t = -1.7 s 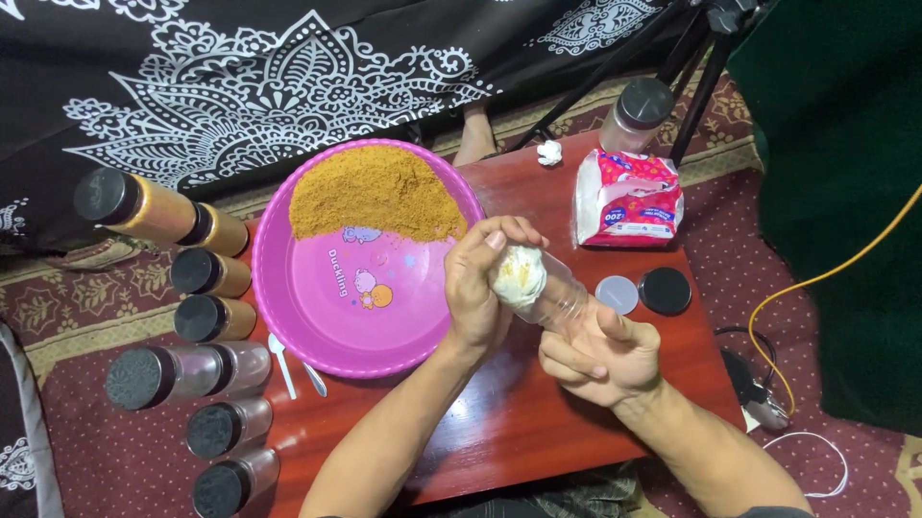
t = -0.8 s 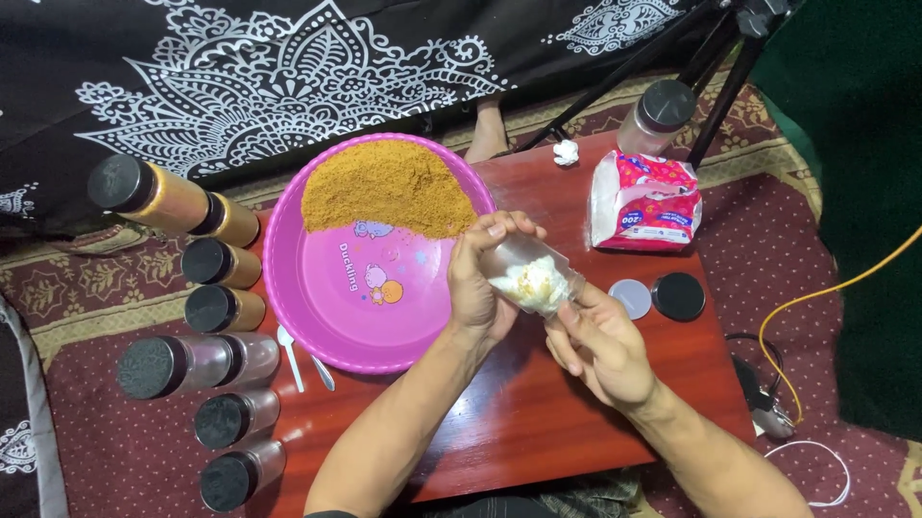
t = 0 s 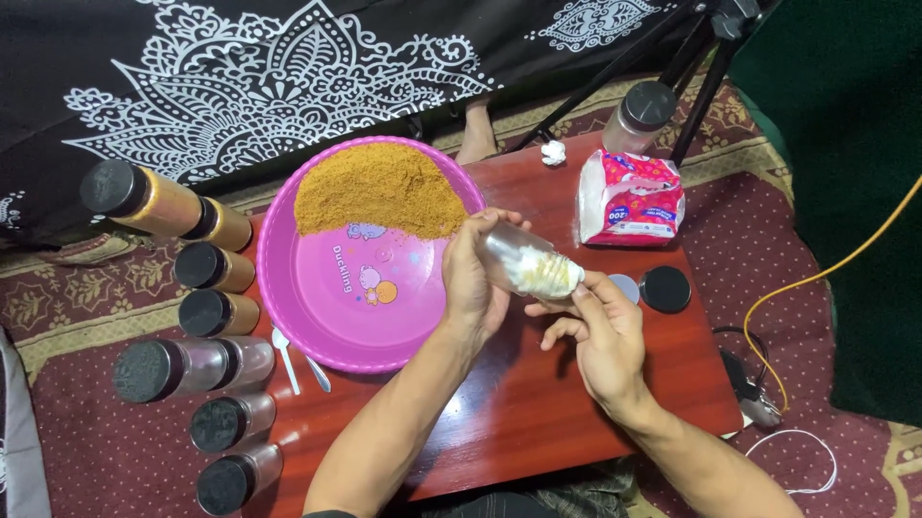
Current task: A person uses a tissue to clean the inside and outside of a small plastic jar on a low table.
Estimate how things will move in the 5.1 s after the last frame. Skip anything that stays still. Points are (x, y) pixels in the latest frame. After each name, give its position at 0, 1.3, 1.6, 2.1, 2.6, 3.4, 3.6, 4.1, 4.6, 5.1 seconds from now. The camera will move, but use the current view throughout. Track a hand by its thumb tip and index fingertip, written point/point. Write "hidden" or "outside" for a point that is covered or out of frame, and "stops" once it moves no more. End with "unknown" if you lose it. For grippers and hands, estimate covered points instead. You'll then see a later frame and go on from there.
clear plastic jar: (529, 262) (562, 248) (554, 265) (453, 209) (431, 185) (433, 189) (433, 188) (426, 184) (431, 185) (435, 185)
large stained white tissue: (545, 273) (657, 249) (678, 228) (604, 131) (558, 109) (546, 131) (577, 107) (569, 154) (561, 145) (565, 144)
left hand: (491, 215)/(498, 214) (526, 223)/(540, 198) (552, 289)/(540, 238) (448, 221)/(446, 202) (421, 190)/(426, 187) (426, 189)/(431, 190) (424, 186)/(431, 189) (412, 180)/(424, 190) (415, 180)/(433, 187) (416, 181)/(435, 188)
right hand: (579, 286)/(558, 276) (685, 263)/(678, 257) (706, 242)/(703, 233) (618, 141)/(617, 135) (571, 123)/(562, 113) (553, 145)/(543, 133) (577, 123)/(581, 73) (576, 176)/(567, 135) (557, 156)/(564, 127) (563, 188)/(570, 117)

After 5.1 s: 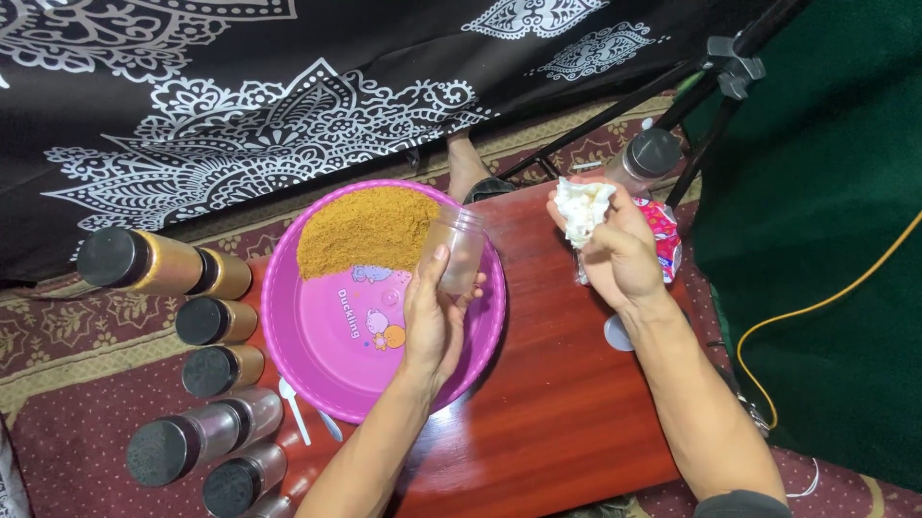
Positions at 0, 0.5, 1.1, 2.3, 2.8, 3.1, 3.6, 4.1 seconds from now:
clear plastic jar: (455, 250) (458, 252) (461, 253) (491, 216) (480, 194) stops
large stained white tissue: (582, 209) (581, 215) (601, 206) (560, 248) (536, 199) (563, 239) (575, 217) (561, 169)
left hand: (439, 250)/(453, 250) (444, 250)/(456, 252) (448, 249)/(459, 252) (505, 232)/(483, 204) (500, 207)/(467, 192) (486, 199)/(465, 190) (482, 202)/(467, 195) (483, 201)/(472, 194)
right hand: (581, 252)/(587, 182) (583, 240)/(586, 204) (598, 210)/(596, 211) (576, 248)/(553, 235) (551, 195)/(534, 195) (579, 236)/(561, 236) (586, 196)/(573, 206) (568, 159)/(562, 164)

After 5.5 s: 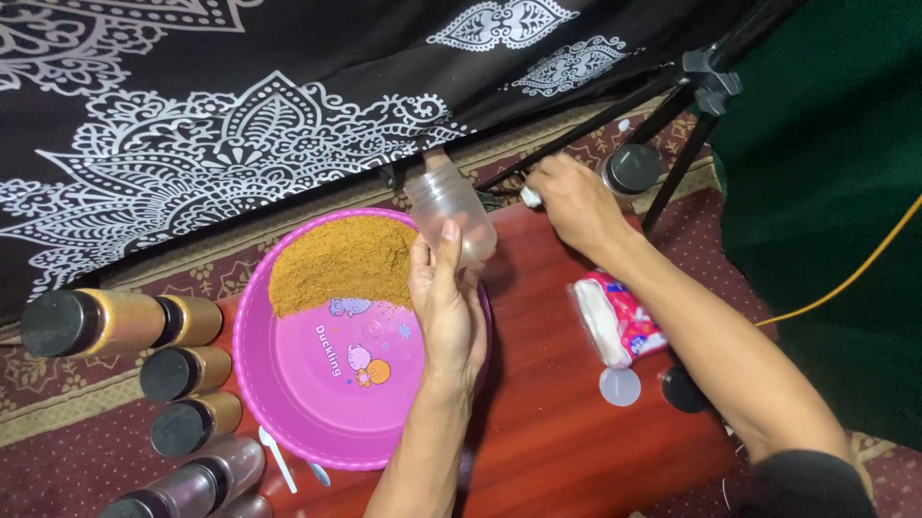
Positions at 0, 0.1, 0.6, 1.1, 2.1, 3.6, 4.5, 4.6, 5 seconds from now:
clear plastic jar: (451, 214) (456, 215) (460, 217) (458, 216) (436, 217) (407, 247) (497, 309) (487, 306) (452, 264)
large stained white tissue: (532, 196) (528, 193) (586, 295) (560, 285) (502, 232) (488, 236) (529, 428) (534, 397) (522, 292)
pink tissue pack: (619, 317) (616, 313) (645, 310) stops
left hand: (452, 224)/(449, 217) (456, 224)/(454, 217) (460, 225)/(457, 218) (452, 222)/(455, 216) (426, 227)/(436, 217) (421, 266)/(397, 241) (515, 343)/(474, 292) (517, 333)/(467, 289) (477, 288)/(433, 255)
right hand: (545, 192)/(533, 191) (540, 192)/(529, 191) (599, 296)/(586, 291) (567, 281)/(567, 278) (512, 230)/(507, 231) (496, 232)/(484, 235) (539, 441)/(525, 418) (544, 399)/(531, 386) (530, 290)/(523, 286)

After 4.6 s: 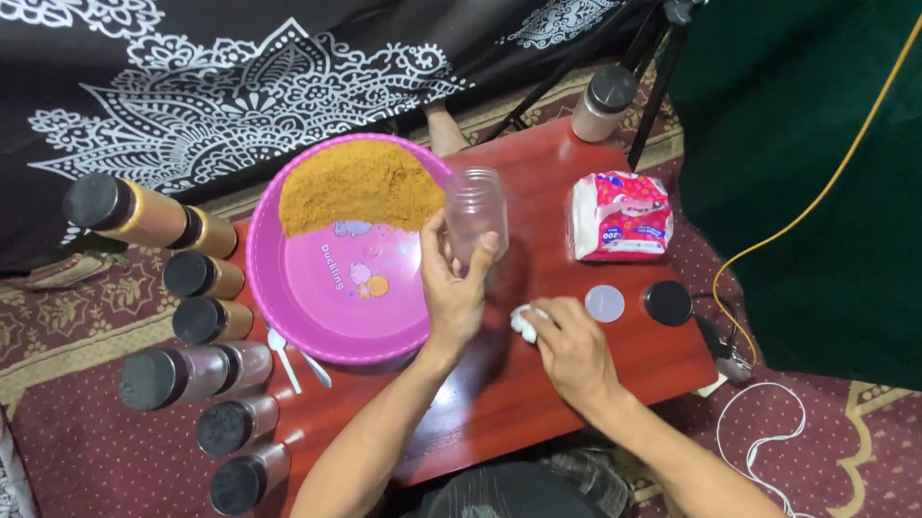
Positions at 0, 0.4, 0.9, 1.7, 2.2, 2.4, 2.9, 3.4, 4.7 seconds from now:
clear plastic jar: (477, 219) (446, 182) (437, 163) (440, 162) (439, 164) (443, 163) (503, 213) (474, 267) (419, 302)
large stained white tissue: (524, 322) (515, 232) (502, 146) (516, 138) (512, 140) (525, 131) (596, 260) (525, 310) (521, 276)
left hand: (503, 239)/(459, 207) (467, 199)/(430, 178) (447, 174)/(425, 165) (447, 171)/(433, 164) (442, 170)/(432, 164) (448, 170)/(436, 164) (533, 244)/(484, 205) (495, 292)/(452, 248) (446, 325)/(396, 284)
right hand: (534, 324)/(521, 313) (522, 229)/(516, 228) (515, 135)/(504, 141) (532, 141)/(516, 136) (530, 140)/(515, 137) (539, 141)/(525, 125) (596, 265)/(600, 253) (528, 319)/(522, 314) (527, 282)/(519, 277)

